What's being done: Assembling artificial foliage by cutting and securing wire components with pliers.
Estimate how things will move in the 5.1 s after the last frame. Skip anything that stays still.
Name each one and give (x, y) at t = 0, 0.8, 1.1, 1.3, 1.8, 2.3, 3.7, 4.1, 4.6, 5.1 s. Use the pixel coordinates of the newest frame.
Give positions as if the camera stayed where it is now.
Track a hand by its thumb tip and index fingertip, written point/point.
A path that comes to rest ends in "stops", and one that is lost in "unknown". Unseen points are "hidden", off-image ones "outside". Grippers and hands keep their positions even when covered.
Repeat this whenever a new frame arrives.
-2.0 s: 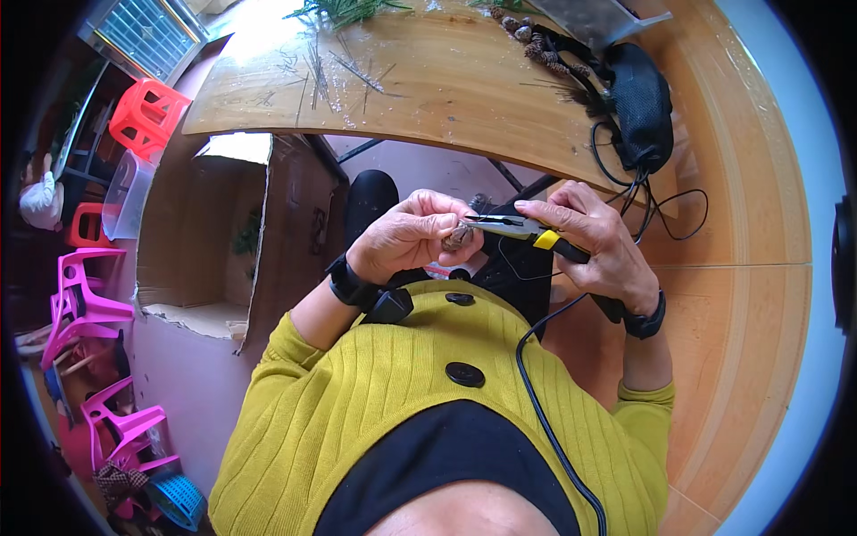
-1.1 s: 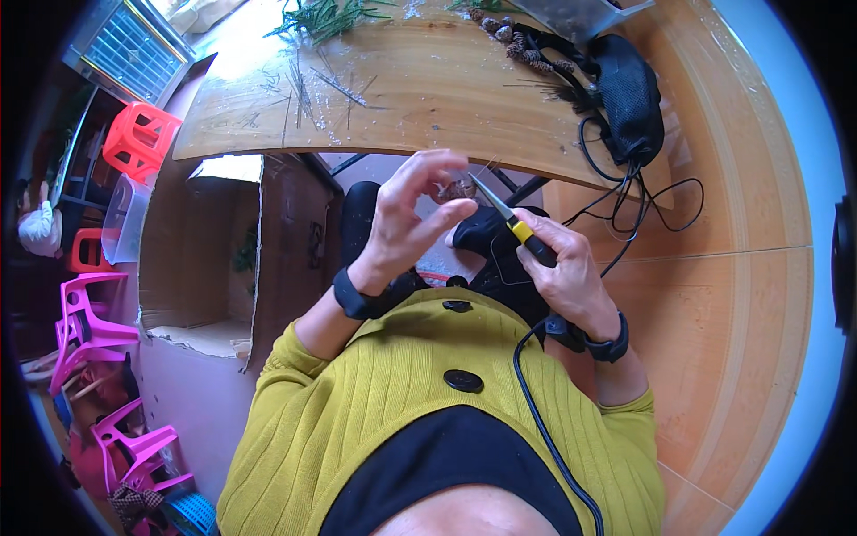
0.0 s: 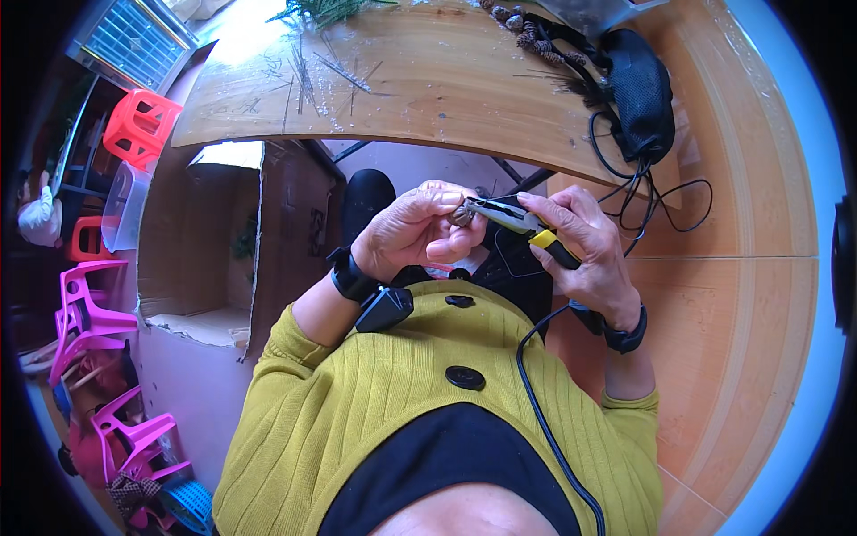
yellow and black needle-nose pliers: (537, 230) (510, 228) (557, 204) (550, 117) (530, 83) stops
small pine cone with wire: (462, 216) (455, 177) (452, 165) (454, 166) (451, 164) hidden (500, 129) (514, 131) (527, 217) (535, 226)
green artificial fir sprig: hidden hidden hidden hidden outside outside outside outside (509, 165) (505, 218)
left hand: (452, 188)/(473, 224) (465, 177)/(470, 156) (454, 173)/(460, 151) (444, 170)/(458, 149) (457, 177)/(449, 149) (472, 178)/(474, 147) outside (375, 0)/outside (437, 156)/(450, 124) (500, 201)/(502, 193)
right hand: (540, 248)/(527, 197) (501, 250)/(499, 212) (545, 232)/(552, 183) (545, 137)/(562, 102) (502, 119)/(523, 86) (500, 170)/(498, 167) (498, 101)/(494, 108) (515, 104)/(509, 108) (531, 193)/(534, 187) (523, 235)/(531, 229)

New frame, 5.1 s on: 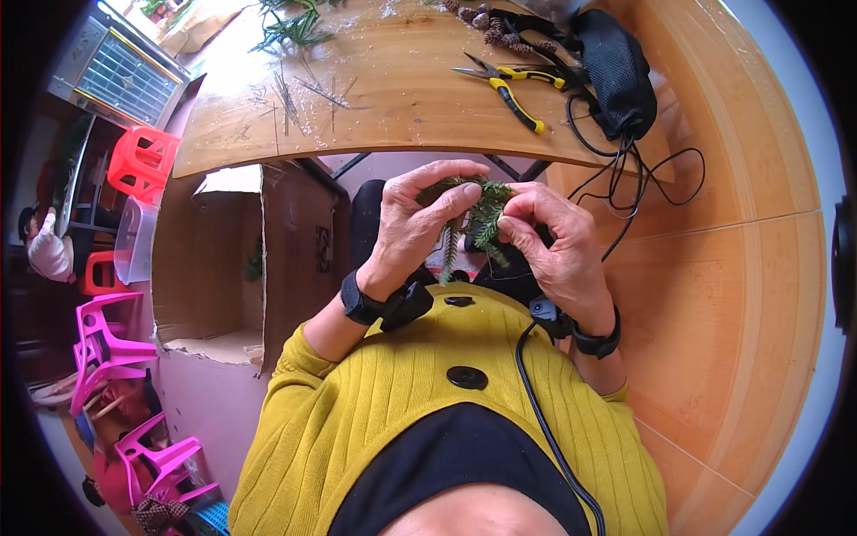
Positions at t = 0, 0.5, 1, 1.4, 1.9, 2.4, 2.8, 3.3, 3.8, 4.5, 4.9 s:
small pine cone with wire: (512, 213) (520, 222) (528, 232) hidden hidden hidden hidden (494, 213) (485, 230) (479, 237) (475, 241)
green artificial fir sprig: (477, 208) (463, 211) (462, 191) (457, 189) (465, 181) (467, 179) (464, 182) (457, 190) (459, 213) (463, 221) (456, 216)
left hand: (476, 193)/(479, 186) (474, 199)/(469, 194) (466, 180)/(464, 176) (465, 182)/(464, 172) (470, 181)/(468, 170) (472, 177)/(470, 172) (476, 186)/(474, 178) (471, 194)/(469, 179) (485, 225)/(478, 207) (480, 227)/(478, 210) (477, 218)/(479, 205)
right hand: (504, 224)/(510, 217) (494, 218)/(498, 216) (511, 192)/(516, 195) (493, 185)/(498, 186) (496, 184)/(502, 184) (497, 185)/(504, 187) (489, 175)/(497, 174) (484, 179)/(487, 171) (485, 203)/(489, 194) (488, 216)/(489, 210) (484, 210)/(486, 208)

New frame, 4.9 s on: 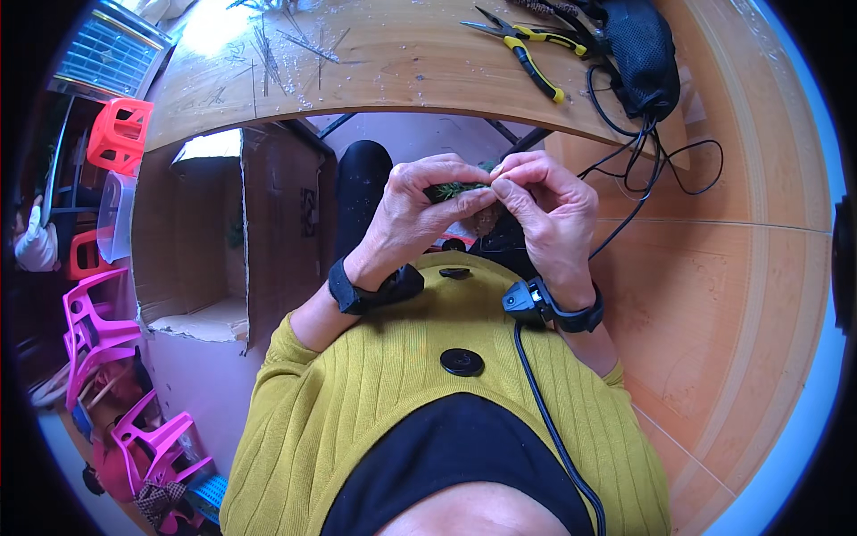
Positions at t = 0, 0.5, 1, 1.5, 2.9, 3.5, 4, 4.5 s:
yellow and black needle-nose pliers: (517, 36) (517, 36) (517, 36) (517, 36) (535, 198) (539, 211) (536, 213) (523, 207)
small pine cone with wire: (483, 220) (474, 218) (479, 225) (473, 216) (444, 212) (442, 229) (444, 228) (445, 206)
green artificial fir sprig: (467, 194) (470, 205) (464, 206) (474, 201) (452, 199) (449, 209) (449, 209) (446, 192)
left hand: (488, 195)/(489, 179) (478, 177)/(487, 177) (489, 222)/(498, 199) (483, 197)/(484, 179) (456, 187)/(459, 171) (455, 196)/(463, 180) (461, 200)/(464, 183) (454, 180)/(450, 155)
right hand: (495, 186)/(499, 184) (499, 178)/(501, 174) (494, 185)/(497, 181) (495, 172)/(497, 149) (551, 229)/(550, 176) (557, 239)/(548, 182) (552, 240)/(542, 186) (527, 241)/(528, 189)

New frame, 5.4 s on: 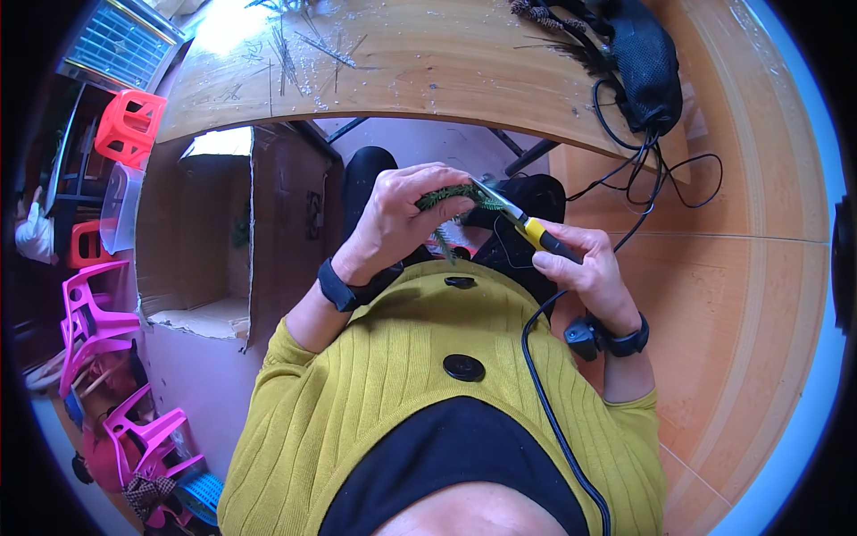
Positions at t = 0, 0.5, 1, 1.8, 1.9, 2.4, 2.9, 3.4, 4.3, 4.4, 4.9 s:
yellow and black needle-nose pliers: (530, 226) (549, 229) (531, 223) (547, 240) (545, 236) (527, 224) (551, 233) (557, 238) (540, 233) (544, 238) (552, 246)
small pine cone with wire: (454, 231) (455, 245) (456, 248) (457, 254) (460, 250) (458, 247) (457, 244) (458, 246) (459, 237) (459, 242) hidden
green artificial fir sprig: (458, 200) (450, 258) (463, 209) (449, 265) (452, 262) (463, 221) (456, 259) (458, 263) (468, 236) (464, 248) (454, 269)
left hand: (468, 195)/(472, 175) (465, 220)/(485, 213) (475, 213)/(477, 198) (465, 234)/(489, 230) (466, 236)/(488, 229) (474, 210)/(477, 204) (474, 217)/(487, 224) (471, 218)/(489, 226) (479, 213)/(483, 213) (474, 220)/(482, 219) (467, 234)/(485, 247)
right hand: (535, 272)/(526, 222) (564, 246)/(555, 197) (539, 268)/(527, 219) (554, 252)/(549, 207) (551, 255)/(544, 207) (529, 260)/(528, 207) (558, 257)/(556, 205) (558, 262)/(560, 211) (540, 267)/(544, 213) (544, 266)/(548, 211) (546, 266)/(552, 216)

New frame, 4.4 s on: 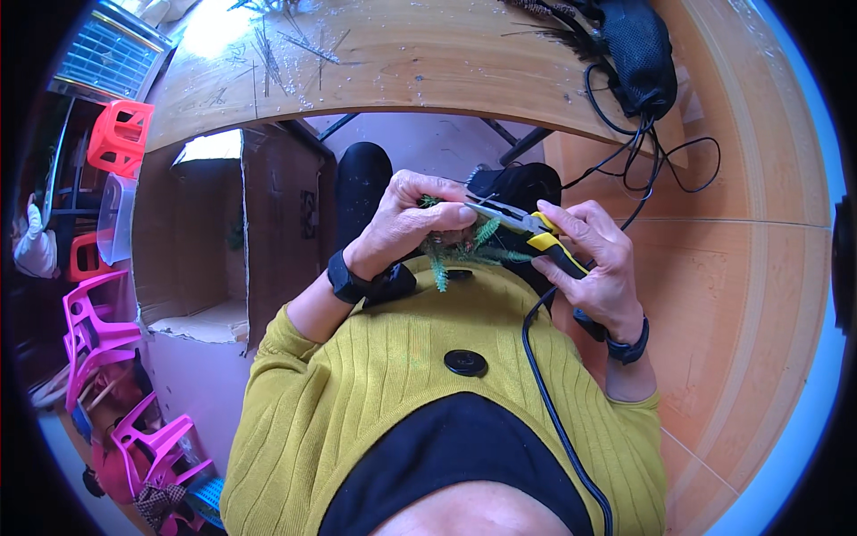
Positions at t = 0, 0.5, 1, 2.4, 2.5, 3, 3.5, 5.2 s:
yellow and black needle-nose pliers: (540, 230) (548, 238) (529, 224) (540, 225) (539, 224) (565, 107) (539, 215) (540, 221)
small pine cone with wire: (453, 237) hidden hidden hidden (468, 194) (440, 204) hidden hidden
green artificial fir sprig: (458, 244) (448, 266) (482, 202) (473, 206) (472, 206) (443, 195) (441, 203) (443, 210)
left hand: (467, 215)/(475, 213) (459, 229)/(479, 242) (470, 190)/(470, 183) (482, 200)/(485, 186) (483, 200)/(488, 184) (449, 184)/(449, 163) (450, 196)/(451, 174) (461, 208)/(465, 183)
right hand: (541, 258)/(543, 202) (543, 258)/(547, 207) (535, 263)/(527, 223) (559, 243)/(525, 228) (560, 242)/(524, 227) (575, 164)/(586, 110) (545, 250)/(545, 193) (560, 256)/(545, 202)

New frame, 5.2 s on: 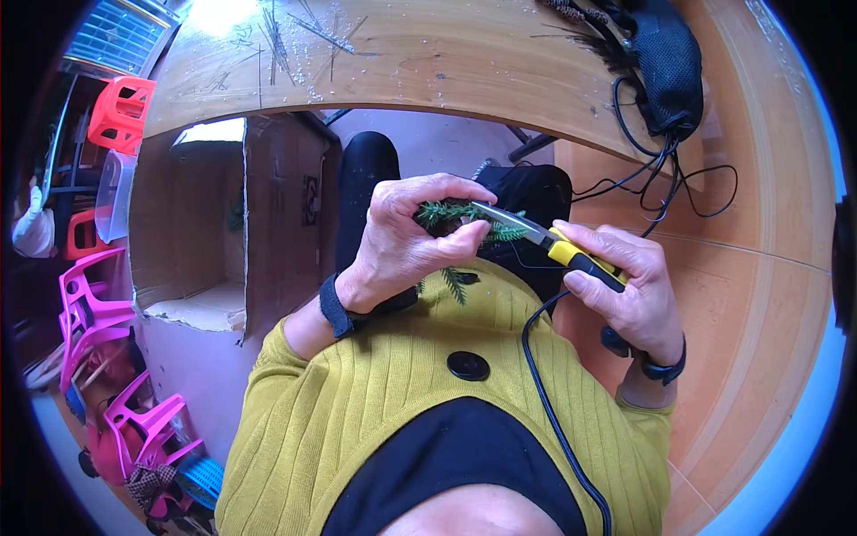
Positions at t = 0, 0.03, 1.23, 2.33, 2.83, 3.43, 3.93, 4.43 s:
yellow and black needle-nose pliers: (558, 244) (561, 244) (567, 238) (551, 249) (551, 253) (558, 251) (570, 83) (534, 32)
small pine cone with wire: hidden hidden (472, 217) (463, 224) (461, 228) (465, 215) (438, 216) hidden
green artificial fir sprig: (459, 224) (459, 224) (464, 218) (459, 219) (459, 222) (454, 211) (431, 212) (423, 196)
left hand: (478, 223)/(485, 197) (476, 225)/(484, 198) (488, 224)/(483, 191) (484, 234)/(473, 204) (483, 239)/(474, 208) (472, 230)/(456, 188) (432, 224)/(416, 189) (418, 214)/(407, 198)
right hand: (576, 282)/(566, 223) (583, 283)/(573, 223) (573, 273)/(574, 212) (551, 287)/(551, 228) (549, 289)/(551, 228) (556, 272)/(571, 223) (570, 119)/(589, 76) (532, 48)/(550, 15)

